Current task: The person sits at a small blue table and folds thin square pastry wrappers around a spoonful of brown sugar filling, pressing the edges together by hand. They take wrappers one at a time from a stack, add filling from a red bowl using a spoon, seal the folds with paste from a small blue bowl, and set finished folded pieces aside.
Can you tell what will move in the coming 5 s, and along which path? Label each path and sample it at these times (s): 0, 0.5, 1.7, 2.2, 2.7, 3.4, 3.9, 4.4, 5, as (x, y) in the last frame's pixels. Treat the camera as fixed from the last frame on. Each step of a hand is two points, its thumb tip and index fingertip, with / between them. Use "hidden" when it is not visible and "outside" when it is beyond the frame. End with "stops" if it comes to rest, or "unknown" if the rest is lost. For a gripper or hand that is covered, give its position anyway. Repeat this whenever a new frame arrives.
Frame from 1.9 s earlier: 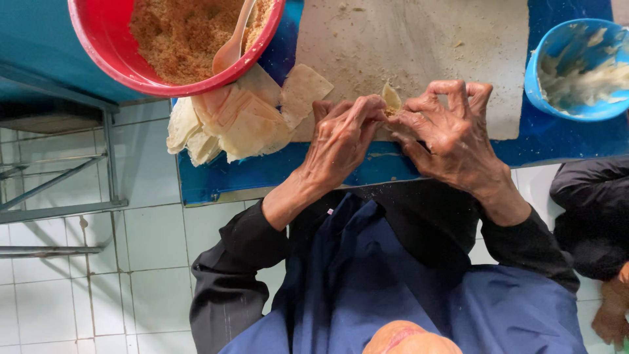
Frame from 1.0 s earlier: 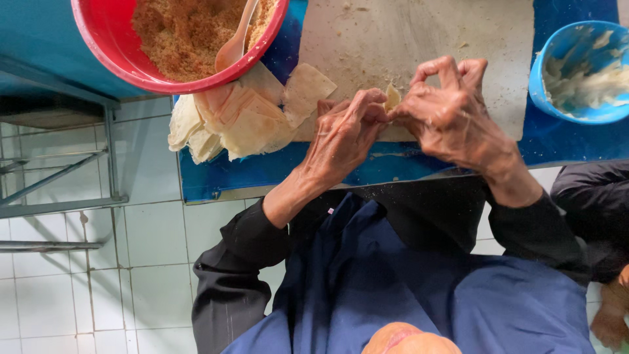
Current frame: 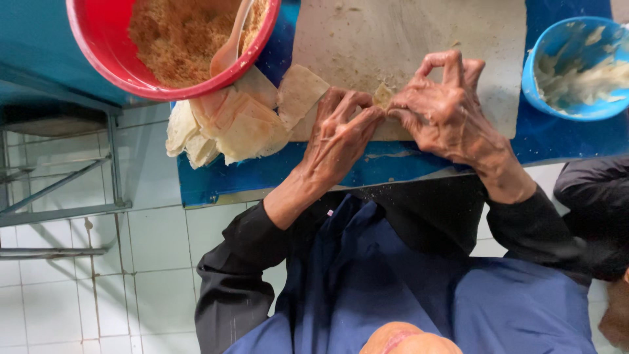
filled pastry wrapper: (383, 99) (382, 94) (384, 91) (383, 88) (380, 81) (376, 73) (347, 54) (315, 53) (275, 51)
square pastry wrapper: (301, 92) (301, 92) (301, 92) (301, 92) (301, 92) (301, 92) (301, 92) (293, 88) (340, 111)
left hand: (379, 123)/(382, 114) (375, 118)/(378, 109) (377, 109)/(379, 96) (372, 109)/(378, 89) (373, 103)/(375, 77) (361, 111)/(360, 70) (294, 128)/(279, 97) (303, 126)/(288, 100) (344, 139)/(318, 87)
right hand: (391, 121)/(392, 106) (394, 114)/(392, 104) (393, 98)/(400, 91) (395, 94)/(402, 89) (399, 93)/(396, 85) (397, 85)/(396, 62) (363, 66)/(367, 52) (324, 105)/(313, 86) (379, 95)/(359, 95)

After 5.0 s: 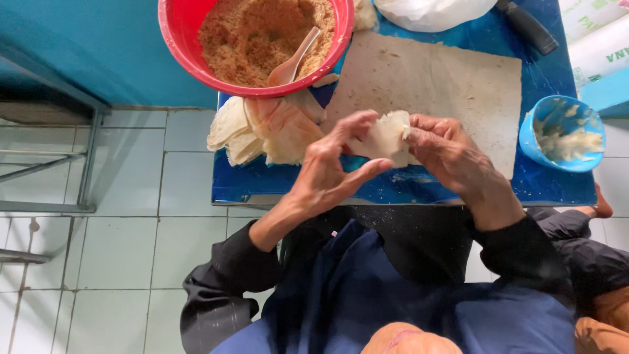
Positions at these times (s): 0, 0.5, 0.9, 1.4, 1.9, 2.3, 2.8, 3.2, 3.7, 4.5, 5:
plastic spoon: (293, 62) (293, 62) (293, 62) (293, 62) (293, 62) (293, 62) (298, 63) (285, 63) (325, 38) (343, 33) (342, 39)
square pastry wrapper: (385, 138) (407, 155) (408, 166) (399, 143) (397, 137) (392, 133) stops
left hand: (382, 163)/(367, 116) (397, 177)/(397, 160) (403, 185)/(399, 158) (379, 157)/(390, 120) (371, 160)/(377, 143) (380, 156)/(379, 135) (382, 152)/(382, 126) (383, 150)/(382, 127) (382, 151)/(379, 130) stops
right hand: (414, 131)/(393, 129) (427, 164)/(416, 145) (424, 178)/(417, 160) (407, 137)/(408, 122) (419, 126)/(406, 118) (378, 67)/(373, 62) (314, 49)/(309, 44) (296, 47)/(295, 52) (349, 18)/(343, 19) (373, 19)/(365, 19) (371, 23)/(364, 30)

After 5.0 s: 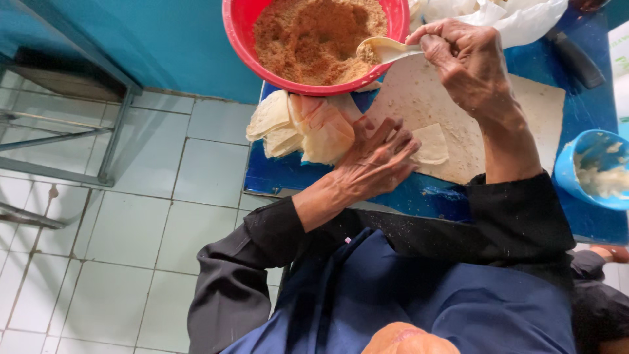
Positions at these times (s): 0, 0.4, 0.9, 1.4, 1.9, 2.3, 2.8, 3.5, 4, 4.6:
plastic spoon: (393, 50) (457, 135) (442, 148) (451, 153) (346, 78) (342, 68) stops
left hand: (412, 167)/(412, 144) (410, 167)/(417, 142) (403, 169)/(400, 140) (404, 171)/(401, 140) (395, 164)/(404, 132) (397, 168)/(401, 145) (390, 170)/(397, 147) (394, 168)/(401, 143) stops
right hand: (426, 38)/(416, 44) (488, 132)/(481, 131) (473, 165)/(463, 152) (490, 171)/(475, 164) (388, 104)/(391, 70) (569, 210)/(594, 195) (548, 211)/(572, 208) (460, 174)/(450, 156) (448, 150)/(437, 140) (452, 155)/(429, 144)

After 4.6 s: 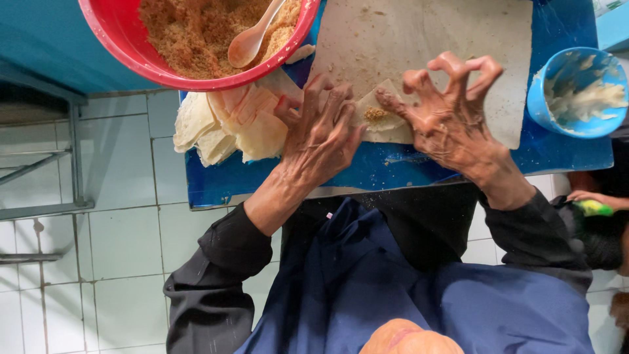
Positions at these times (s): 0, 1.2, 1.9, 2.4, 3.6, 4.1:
square pastry wrapper: (379, 110) (376, 104) (380, 99) (386, 102) (390, 108) (391, 105)
left hand: (356, 129)/(349, 106) (361, 118)/(364, 108) (357, 119)/(365, 113) (373, 120)/(377, 110) stops
right hand: (412, 103)/(384, 97) (388, 117)/(383, 107) (382, 129)/(383, 111) (394, 116)/(394, 106) (395, 129)/(396, 115) (393, 126)/(399, 114)

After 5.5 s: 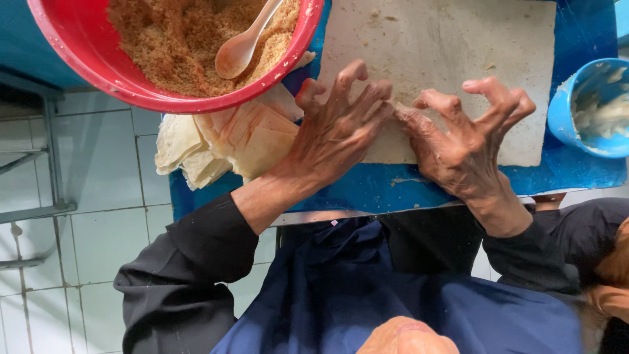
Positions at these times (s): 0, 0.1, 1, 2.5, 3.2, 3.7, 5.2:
square pastry wrapper: (395, 105) (401, 99) (389, 84) hidden hidden hidden hidden
torn pastry wrapper: hidden hidden hidden (268, 159) (307, 115) (391, 120) (413, 132)
left hand: (367, 124)/(381, 104) (365, 116)/(384, 93) (331, 82)/(315, 51) (262, 41)/(248, 42) (323, 73)/(307, 49) (376, 124)/(386, 107) (388, 145)/(403, 128)
right hand: (403, 126)/(407, 112) (399, 131)/(408, 108) (401, 95)/(408, 82) (331, 67)/(329, 46) (330, 96)/(323, 96) (406, 96)/(391, 93) (421, 135)/(414, 99)

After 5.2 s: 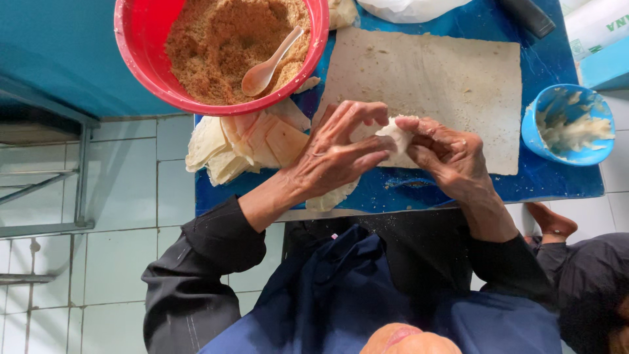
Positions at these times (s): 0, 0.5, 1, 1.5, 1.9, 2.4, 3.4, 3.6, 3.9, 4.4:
torn pastry wrapper: (395, 138) (400, 142) (392, 141) (386, 145) (402, 141) (379, 95) hidden hidden hidden hidden
square pastry wrapper: (331, 197) (331, 197) (331, 197) (331, 197) (331, 197) (359, 192) (410, 157) (418, 143) (415, 148) (433, 177)
left hand: (381, 158)/(392, 141) (381, 140)/(380, 130) (378, 138)/(385, 122) (374, 134)/(385, 113) (343, 173)/(342, 157) (365, 180)/(363, 173) (389, 168)/(409, 107) (392, 152)/(408, 91) (393, 169)/(408, 121) (411, 167)/(417, 157)
right hand: (410, 152)/(403, 121) (421, 138)/(416, 144) (417, 149)/(419, 140) (406, 148)/(411, 141) (423, 138)/(420, 127) (393, 103)/(399, 92) (429, 150)/(427, 151) (439, 146)/(435, 147) (437, 154)/(434, 145) (466, 171)/(455, 160)

